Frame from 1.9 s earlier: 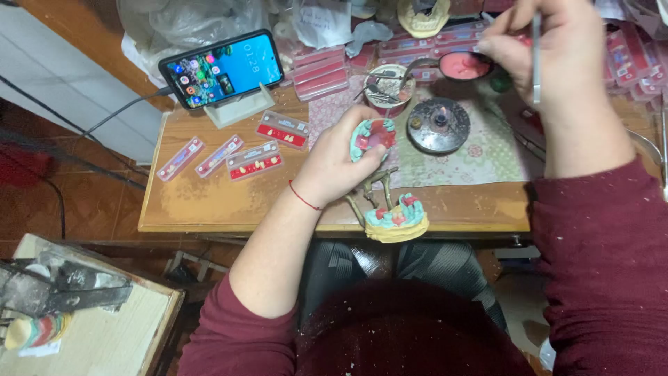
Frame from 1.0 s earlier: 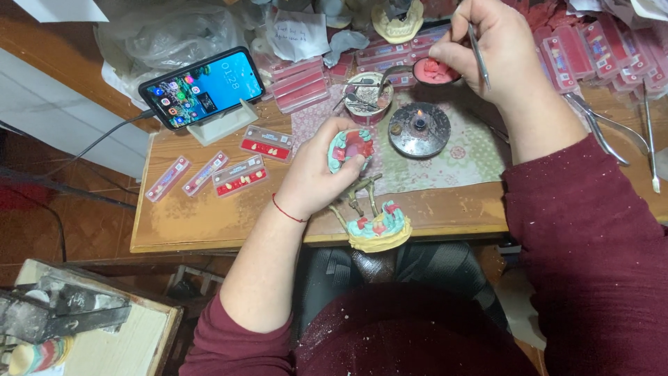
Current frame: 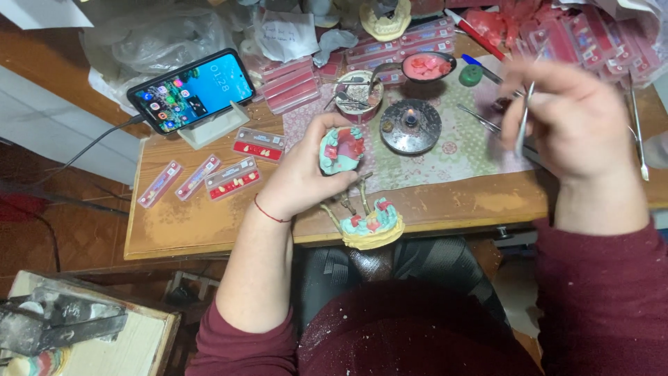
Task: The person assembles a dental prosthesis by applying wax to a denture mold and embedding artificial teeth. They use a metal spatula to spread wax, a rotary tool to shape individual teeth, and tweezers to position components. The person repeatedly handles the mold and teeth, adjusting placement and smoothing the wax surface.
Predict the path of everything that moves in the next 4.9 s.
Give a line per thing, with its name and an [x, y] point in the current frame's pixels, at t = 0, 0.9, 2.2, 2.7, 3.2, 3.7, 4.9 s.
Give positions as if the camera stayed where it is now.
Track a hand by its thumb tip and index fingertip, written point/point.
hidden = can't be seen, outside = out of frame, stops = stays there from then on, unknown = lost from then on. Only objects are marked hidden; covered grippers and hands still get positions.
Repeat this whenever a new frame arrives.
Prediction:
dental casts on brass articulator: [357, 189] [355, 198] [365, 205] [368, 207] [360, 208] [362, 207] [375, 204]
metal wax spatula: [524, 117] [487, 147] stops
plastic alcohol torch bottle: hidden outside [389, 182] [395, 182] outside outside hidden
flat steel scalpel: [530, 154] [530, 154] [530, 154] [530, 154] [530, 154] [530, 154] [442, 168]
left hand: [355, 179]/[346, 126] [358, 177]/[353, 137] [362, 190]/[363, 141] [367, 191]/[366, 140] [369, 192]/[359, 150] [370, 186]/[362, 151] [381, 182]/[370, 143]
right hand: [536, 101]/[514, 69] outside [371, 206]/[396, 163] [378, 204]/[403, 165] outside outside [463, 176]/[461, 163]

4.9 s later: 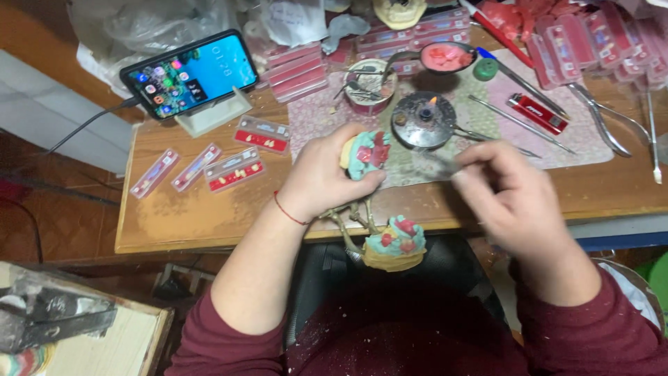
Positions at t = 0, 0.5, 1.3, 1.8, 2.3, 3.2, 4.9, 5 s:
dental casts on brass articulator: [376, 201] [379, 199] [378, 199] [379, 197] [380, 197] [381, 198] [315, 157] [325, 166]
flat steel scalpel: [444, 164] [400, 163] [400, 158] [399, 159] [399, 161] [400, 159] [661, 332] [648, 292]
left hand: [383, 177]/[371, 137] [384, 177]/[372, 133] [384, 173]/[372, 130] [383, 171]/[371, 130] [384, 172]/[369, 131] [384, 173]/[372, 132] [304, 161]/[287, 139] [320, 138]/[297, 115]
right hand: [468, 173]/[467, 159] [415, 175]/[412, 163] [407, 171]/[414, 164] [405, 170]/[410, 163] [406, 173]/[413, 168] [406, 172]/[412, 168] outside [641, 297]/[650, 296]

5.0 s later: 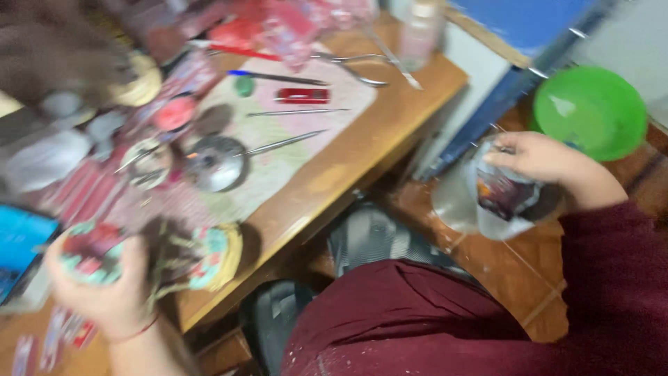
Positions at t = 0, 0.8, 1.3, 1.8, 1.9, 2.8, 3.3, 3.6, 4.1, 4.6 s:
dental casts on brass articulator: [162, 258] [33, 298] [61, 283] [114, 284] [135, 275] [214, 264] [224, 263] [228, 260] [228, 258] [224, 257]
flat steel scalpel: [503, 148] [321, 112] stops
left hand: [133, 242]/[91, 241] outside outside [61, 285]/outside [89, 270]/[26, 280] [168, 275]/[125, 248] [159, 271]/[139, 245] [167, 269]/[145, 254] [165, 265]/[144, 244] [164, 258]/[142, 250]
right hand: [492, 161]/[501, 153] [254, 225]/[233, 234] [205, 311]/[181, 242] [456, 146]/[480, 150] [442, 152]/[463, 154] [249, 319]/[183, 212] [254, 306]/[193, 206] [245, 302]/[187, 216] [241, 299]/[188, 216] [233, 297]/[185, 197]

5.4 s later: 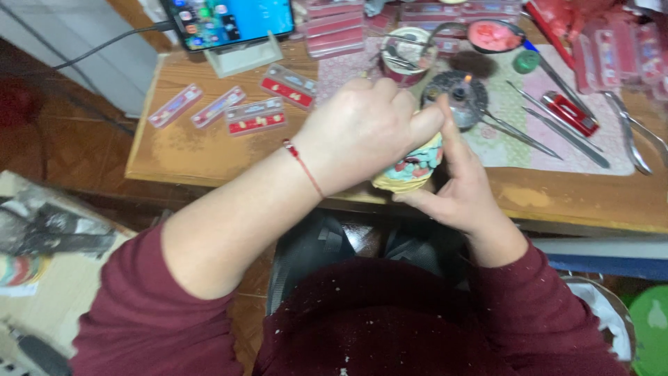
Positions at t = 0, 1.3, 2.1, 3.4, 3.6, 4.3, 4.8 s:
dental casts on brass articulator: [409, 163] [368, 142] stops
clear case with full row of teeth: [217, 106] [217, 106] [208, 112] [230, 177] [229, 179] [232, 173] [231, 173]
left hand: [414, 126]/[425, 107] [226, 191]/[235, 174] [188, 142]/[178, 120] [214, 196]/[201, 159] [216, 193]/[202, 171] [219, 186]/[204, 170] [221, 186]/[205, 170]
right hand: [397, 198]/[446, 100] [404, 222]/[404, 210] [208, 207]/[198, 137] [236, 165]/[228, 156] [235, 170]/[226, 161] [240, 178]/[233, 164] [239, 178]/[233, 164]

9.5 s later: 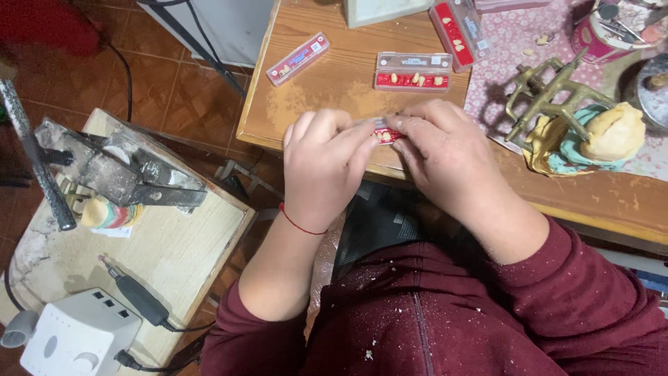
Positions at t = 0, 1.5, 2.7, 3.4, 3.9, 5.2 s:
clear case with full row of teeth: [384, 133] [381, 132] [370, 123] [340, 92] stops
single artificial tooth: hidden hidden hidden [375, 212] [291, 322] [249, 370]
dark rotary handpiece: [138, 297] [138, 297] [138, 297] [138, 297] [138, 297] [252, 267]
left hand: [375, 141]/[371, 126] [375, 136]/[388, 125] [377, 173]/[361, 166] [374, 214]/[358, 207] [277, 343]/[273, 333] outside/[238, 366]
right hand: [394, 142]/[393, 122] [398, 142]/[396, 123] [404, 140]/[400, 113] [390, 194]/[382, 185] [297, 308]/[302, 310] [212, 321]/[205, 320]

